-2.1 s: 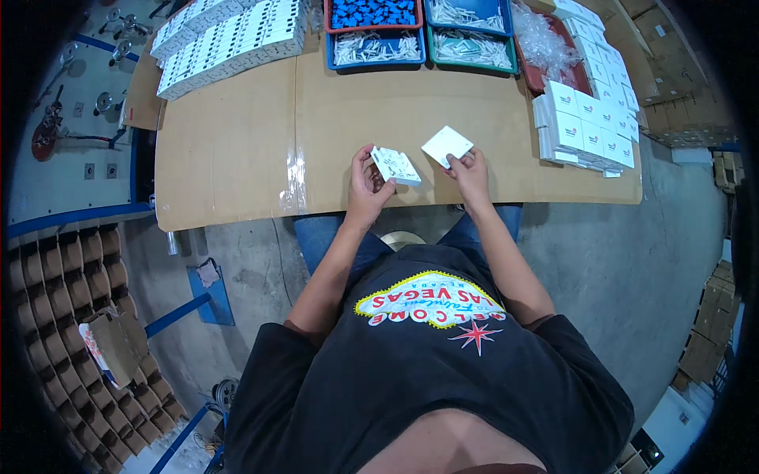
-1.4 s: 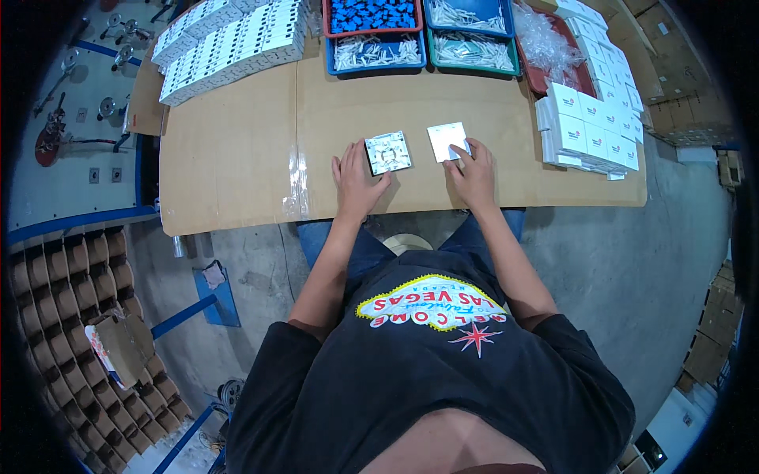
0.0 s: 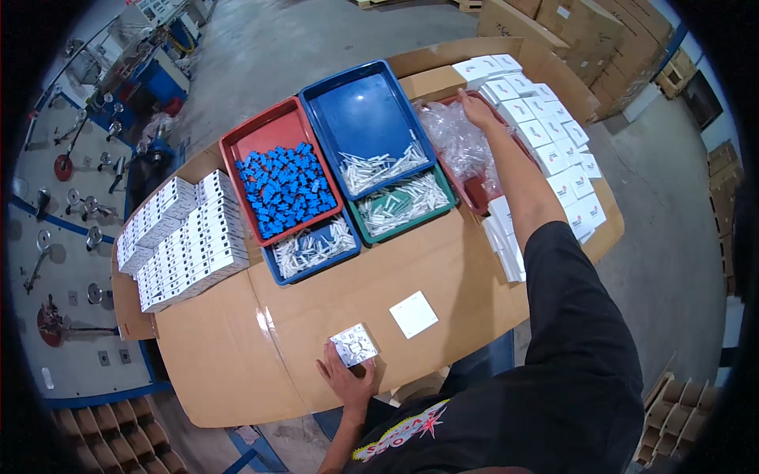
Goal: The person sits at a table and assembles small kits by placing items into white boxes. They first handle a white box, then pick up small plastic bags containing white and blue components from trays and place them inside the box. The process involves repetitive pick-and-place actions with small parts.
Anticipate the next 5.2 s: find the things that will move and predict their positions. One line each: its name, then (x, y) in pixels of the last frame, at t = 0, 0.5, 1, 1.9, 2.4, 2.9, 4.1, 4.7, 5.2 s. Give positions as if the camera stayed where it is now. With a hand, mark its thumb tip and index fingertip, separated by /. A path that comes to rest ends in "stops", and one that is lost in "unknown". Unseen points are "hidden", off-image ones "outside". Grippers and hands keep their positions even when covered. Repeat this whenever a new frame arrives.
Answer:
small clear plastic bag: hidden (493, 95) (413, 326) (363, 374) (363, 371) (364, 367) (378, 365) (371, 377) (374, 380)
left hand: (369, 361)/(332, 344) (369, 356)/(335, 338) (399, 328)/(404, 317) (344, 375)/(355, 367) (341, 366)/(355, 363) (340, 363)/(356, 365) (388, 380)/(367, 360) (381, 379)/(365, 366) (387, 385)/(379, 369)
right hand: (461, 89)/(464, 100) (498, 98)/(495, 95) (431, 330)/(427, 303) (378, 373)/(368, 361) (377, 368)/(374, 365) (381, 361)/(374, 354) (381, 362)/(375, 346) (383, 380)/(375, 372) (382, 389)/(379, 379)

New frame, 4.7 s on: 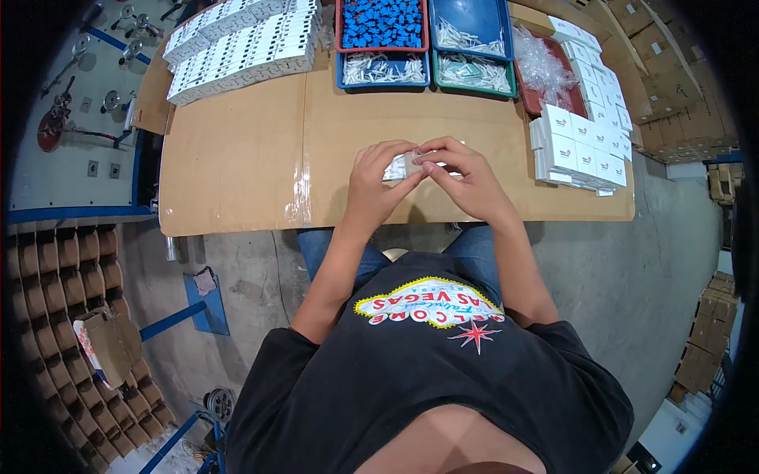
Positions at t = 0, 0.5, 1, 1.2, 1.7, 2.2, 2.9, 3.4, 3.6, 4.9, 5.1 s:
small clear plastic bag: (414, 164) (415, 169) (422, 170) (402, 173) (399, 193) (393, 174) (387, 152) (386, 166) (387, 165) (383, 190) (384, 188)
small screw: hidden hidden hidden hidden hidden hidden (415, 116) (387, 155) hidden hidden hidden
left hand: (421, 174)/(414, 149) (424, 182)/(426, 156) (423, 180)/(422, 159) (411, 181)/(409, 165) (408, 201)/(406, 183) (397, 175)/(396, 165) (366, 136)/(399, 139) (372, 146)/(400, 151) (369, 147)/(398, 149) (373, 177)/(394, 183) (374, 178)/(395, 183)
right hand: (428, 166)/(421, 160) (423, 176)/(416, 176) (434, 166)/(422, 166) (454, 132)/(448, 131) (483, 41)/(483, 41) (476, 46)/(478, 45) (420, 117)/(419, 109) (400, 149)/(394, 145) (395, 144)/(388, 146) (424, 71)/(423, 69) (416, 69)/(415, 69)

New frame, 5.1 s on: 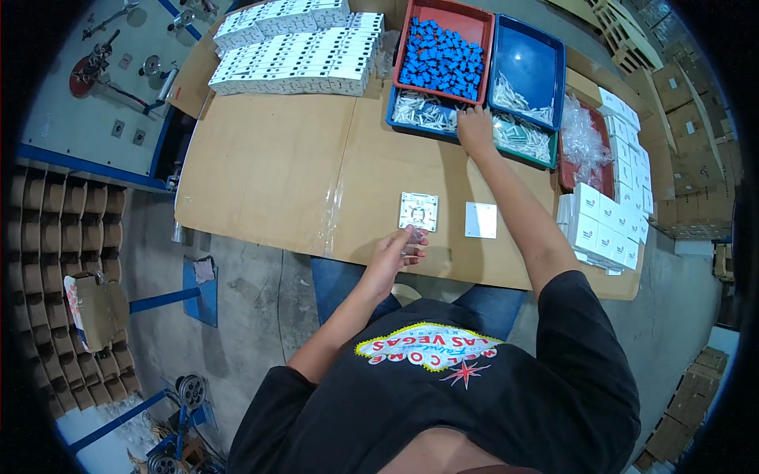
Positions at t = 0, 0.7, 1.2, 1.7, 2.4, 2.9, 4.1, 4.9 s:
small clear plastic bag: (413, 238) (403, 219) (422, 223) (420, 229) (419, 235) (414, 235) (426, 230) (421, 233)
small white wall plug: hidden (451, 124) (426, 208) (424, 222) hidden hidden hidden hidden
small white wall plug: hidden hidden hidden hidden hidden hidden (468, 203) (425, 223)
left hand: (406, 227)/(424, 234) (388, 201)/(417, 206) (411, 202)/(437, 208) (409, 211)/(434, 215) (409, 212)/(433, 215) (404, 220)/(426, 226) (414, 214)/(437, 219) (409, 218)/(432, 221)
right hand: (464, 118)/(463, 117) (452, 126)/(450, 119) (438, 209)/(436, 201) (432, 220)/(428, 218) (424, 222)/(414, 224) (514, 140)/(515, 139) (470, 204)/(466, 194) (434, 222)/(429, 217)

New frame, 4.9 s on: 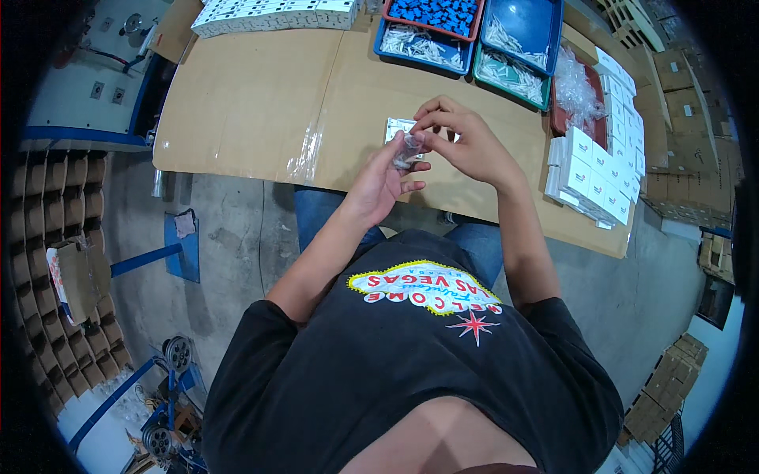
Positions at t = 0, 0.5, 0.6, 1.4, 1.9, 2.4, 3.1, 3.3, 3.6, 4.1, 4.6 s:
small clear plastic bag: (408, 150) (402, 151) (400, 152) (380, 152) (396, 129) (415, 139) (412, 137) (404, 144) (409, 144) (403, 136) (424, 121)
small white wall plug: hidden hidden hidden (435, 46) (447, 71) (421, 125) hidden hidden hidden hidden hidden
small screw: hidden hidden hidden hidden hidden hidden hidden hidden hidden (513, 47) (504, 87)
left hand: (396, 134)/(420, 140) (391, 139)/(414, 143) (387, 140)/(410, 146) (365, 136)/(391, 139) (377, 116)/(406, 118) (404, 125)/(426, 128) (398, 125)/(419, 129) (396, 131)/(416, 138) (400, 130)/(420, 138) (395, 121)/(416, 131) (406, 107)/(436, 111)
right hand: (422, 137)/(417, 133) (415, 121)/(401, 129) (427, 101)/(416, 103) (441, 49)/(439, 46) (456, 71)/(454, 67) (430, 125)/(426, 120) (426, 108)/(418, 117) (469, 78)/(465, 78) (513, 48)/(513, 46) (513, 48)/(513, 48) (509, 88)/(507, 85)

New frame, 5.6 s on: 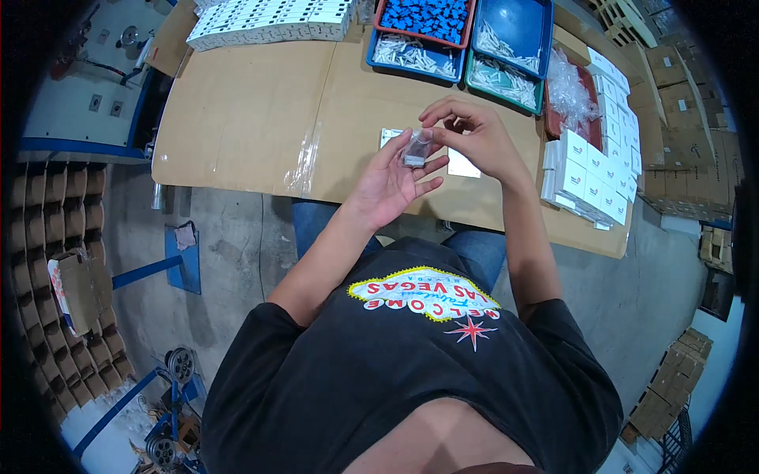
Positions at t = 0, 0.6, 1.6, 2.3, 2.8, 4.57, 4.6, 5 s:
left hand: (404, 131)/(428, 136) (408, 137)/(430, 141) (409, 138)/(414, 137) (406, 138)/(409, 136) (408, 141)/(410, 138) (414, 143)/(412, 139) stops
right hand: (432, 133)/(429, 127) (439, 151)/(435, 143) (435, 145)/(432, 140) (424, 144)/(423, 137) (423, 142)/(421, 137) (425, 146)/(423, 142) stops

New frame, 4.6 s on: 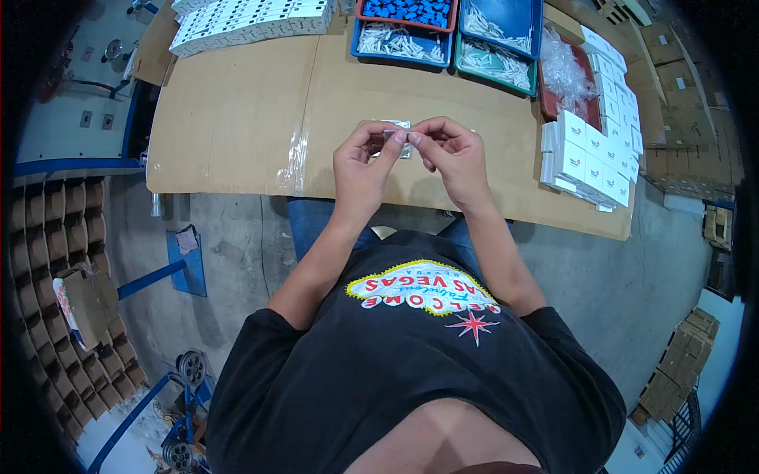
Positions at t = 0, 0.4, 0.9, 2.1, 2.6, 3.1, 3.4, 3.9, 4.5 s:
small clear plastic bag: (398, 141) (396, 143) (402, 154) (413, 157) (405, 157) (413, 161) stops
left hand: (401, 135)/(399, 130) (401, 135)/(399, 131) (396, 138)/(399, 132) (400, 157)/(402, 148) (401, 163)/(400, 151) (401, 159)/(404, 158) (399, 160)/(401, 155) stops
right hand: (413, 136)/(411, 132) (414, 138)/(409, 134) (421, 144)/(413, 132) (427, 157)/(426, 151) (423, 158)/(418, 150) (423, 159)/(415, 148) (421, 156)/(414, 146) (414, 163)/(412, 149) (416, 160)/(414, 158)

